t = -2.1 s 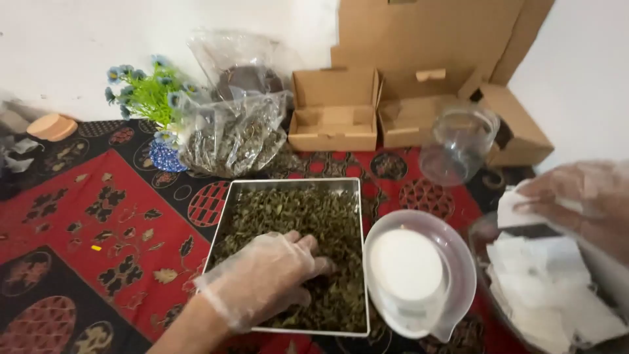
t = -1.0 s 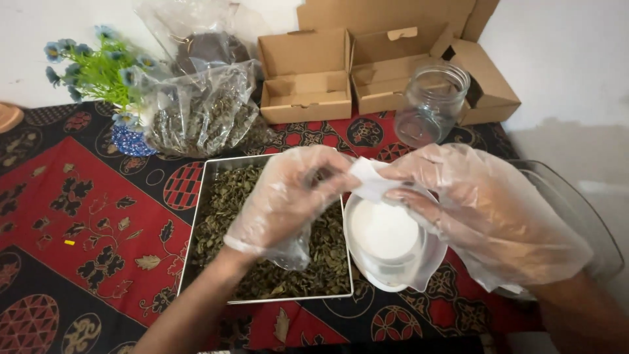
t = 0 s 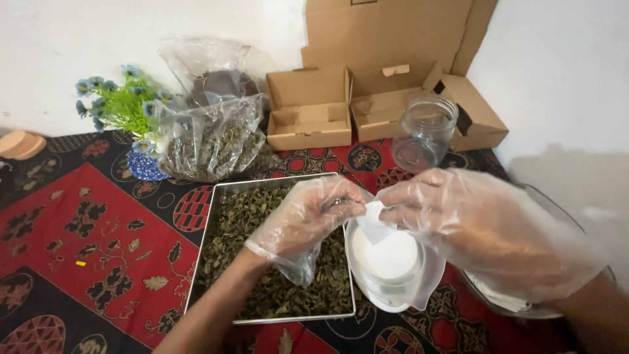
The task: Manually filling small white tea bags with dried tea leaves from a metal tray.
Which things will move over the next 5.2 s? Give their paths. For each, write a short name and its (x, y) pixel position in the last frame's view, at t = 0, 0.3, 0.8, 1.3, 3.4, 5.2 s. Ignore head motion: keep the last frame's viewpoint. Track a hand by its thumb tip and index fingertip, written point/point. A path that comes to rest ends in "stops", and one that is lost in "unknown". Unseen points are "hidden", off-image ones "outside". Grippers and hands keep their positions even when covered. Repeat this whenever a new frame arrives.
small white tea bag: (374, 222) (377, 212) (389, 218) (386, 222) (387, 216) (390, 223)
left hand: (361, 209)/(367, 207) (365, 200)/(366, 197) (373, 209)/(376, 205) (376, 209)/(381, 206) (383, 216)/(374, 212) (305, 199)/(308, 197)
right hand: (443, 222)/(389, 210) (427, 204)/(396, 208) (442, 212)/(402, 208) (431, 223)/(398, 210) (437, 222)/(400, 212) (440, 218)/(406, 206)

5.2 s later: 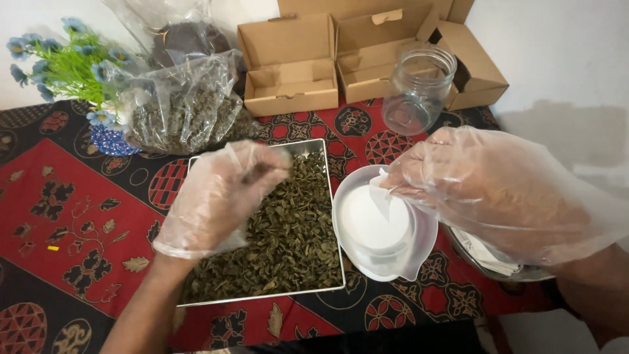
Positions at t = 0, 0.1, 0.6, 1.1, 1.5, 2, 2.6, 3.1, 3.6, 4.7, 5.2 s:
small white tea bag: (380, 195) (378, 195) (376, 201) (374, 202) (374, 202) (377, 209) (378, 209) (380, 217) (367, 202) (365, 209) (360, 210)
pinch of dried tea leaves: hidden hidden (377, 182) (377, 187) (377, 191) (377, 196) (373, 212) (372, 205) (372, 198) hidden hidden
left hand: (284, 174)/(287, 172) (305, 171)/(310, 161) (372, 181)/(371, 175) (267, 165)/(269, 170) (279, 178)/(277, 174) (366, 202)/(362, 198) (356, 197)/(368, 197) (366, 198)/(368, 186) (334, 188)/(353, 185) (340, 189)/(350, 186) (342, 195)/(353, 186)
right hand: (436, 187)/(398, 176) (434, 187)/(395, 179) (423, 174)/(411, 185) (403, 186)/(407, 193) (385, 202)/(387, 180) (388, 204)/(363, 118) (394, 191)/(360, 124) (387, 192)/(361, 126) (384, 207)/(360, 138) (386, 206)/(373, 186) (394, 206)/(376, 202)

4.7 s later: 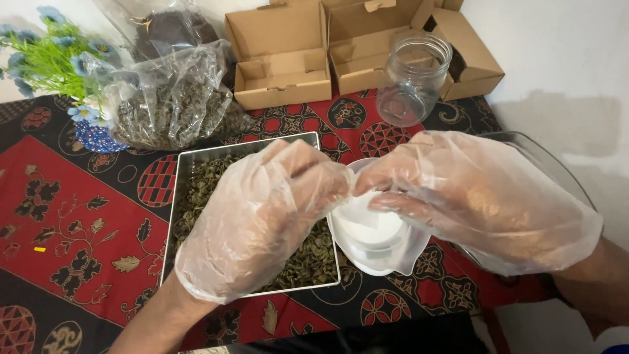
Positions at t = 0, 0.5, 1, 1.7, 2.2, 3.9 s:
left hand: (333, 184)/(343, 181) (335, 191)/(347, 181) (317, 180)/(361, 179) (243, 211)/(272, 208) (356, 238)/(340, 178) (340, 205)/(339, 193)
right hand: (382, 202)/(368, 180) (390, 201)/(371, 197) (403, 184)/(372, 183) (400, 194)/(374, 198) (405, 193)/(380, 196) (410, 184)/(397, 182)

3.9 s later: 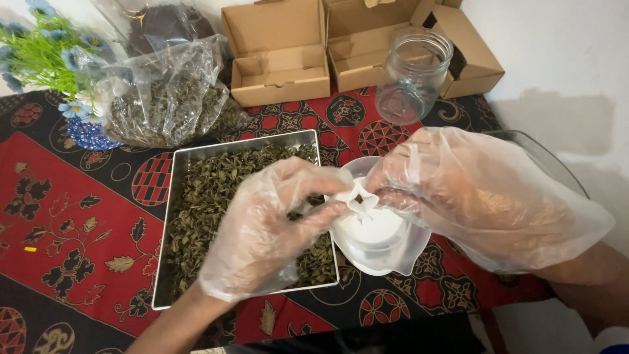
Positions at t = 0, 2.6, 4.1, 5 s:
small white tea bag: (358, 201) (374, 208) (352, 208) (351, 202)
pinch of dried tea leaves: (359, 199) hidden (354, 213) (353, 199)
left hand: (342, 204)/(341, 192) (347, 220)/(346, 228) (326, 222)/(344, 210) (341, 232)/(329, 203)
right hand: (412, 182)/(399, 180) (408, 194)/(391, 185) (377, 196)/(363, 194) (404, 193)/(374, 188)

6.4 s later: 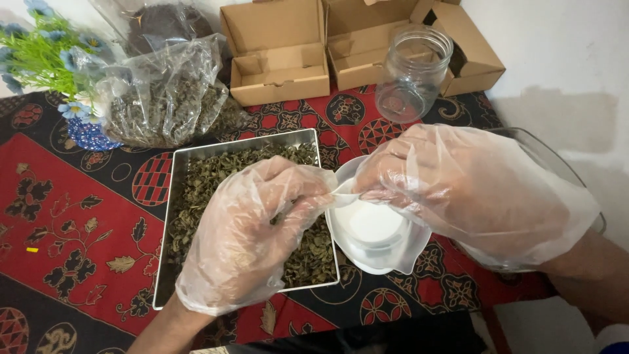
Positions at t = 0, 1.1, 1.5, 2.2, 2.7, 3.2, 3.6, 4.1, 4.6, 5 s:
left hand: (324, 196)/(328, 197) (331, 194)/(338, 187) (330, 199)/(330, 196) (246, 203)/(274, 197) (318, 178)/(302, 171) (317, 214)/(337, 174) (328, 206)/(347, 174) (320, 195)/(358, 168) (270, 202)/(300, 194) (278, 187)/(279, 199)
right hand: (384, 189)/(365, 186) (368, 185)/(370, 187) (371, 182)/(371, 182) (372, 184)/(376, 193) (377, 191)/(377, 185) (381, 192)/(377, 187) (376, 195)/(377, 187) (381, 197)/(369, 181) (378, 194)/(379, 185) (379, 194)/(380, 187)

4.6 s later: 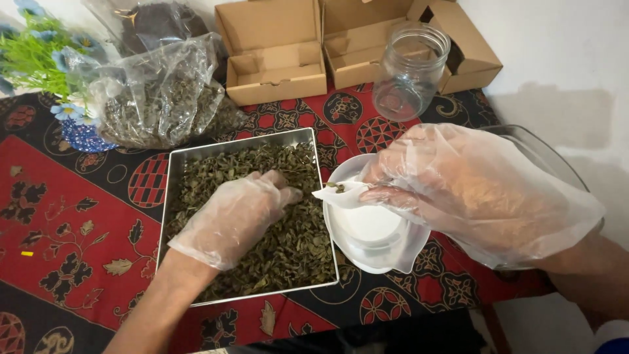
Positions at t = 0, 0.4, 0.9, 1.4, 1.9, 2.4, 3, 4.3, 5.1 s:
small white tea bag: (343, 195) (342, 194) (341, 195) (347, 197) (344, 197) (346, 197) (343, 192) (353, 178) (329, 159)
pinch of dried tea leaves: (337, 187) (337, 187) (335, 188) (339, 191) (332, 190) (336, 192) (342, 189) (354, 178) hidden
left hand: (267, 203)/(297, 195) (275, 188)/(276, 200) (278, 193)/(276, 181) (320, 183)/(319, 177) (314, 189)/(323, 161) (320, 191)/(326, 186) (324, 193)/(326, 188) (338, 182)/(335, 175) (316, 164)/(312, 158)
right hand: (375, 194)/(376, 185) (376, 194)/(377, 187) (378, 199)/(373, 192) (384, 192)/(382, 183) (373, 201)/(378, 188) (376, 199)/(377, 188) (373, 195)/(376, 184) (380, 178)/(375, 172) (495, 135)/(492, 114)

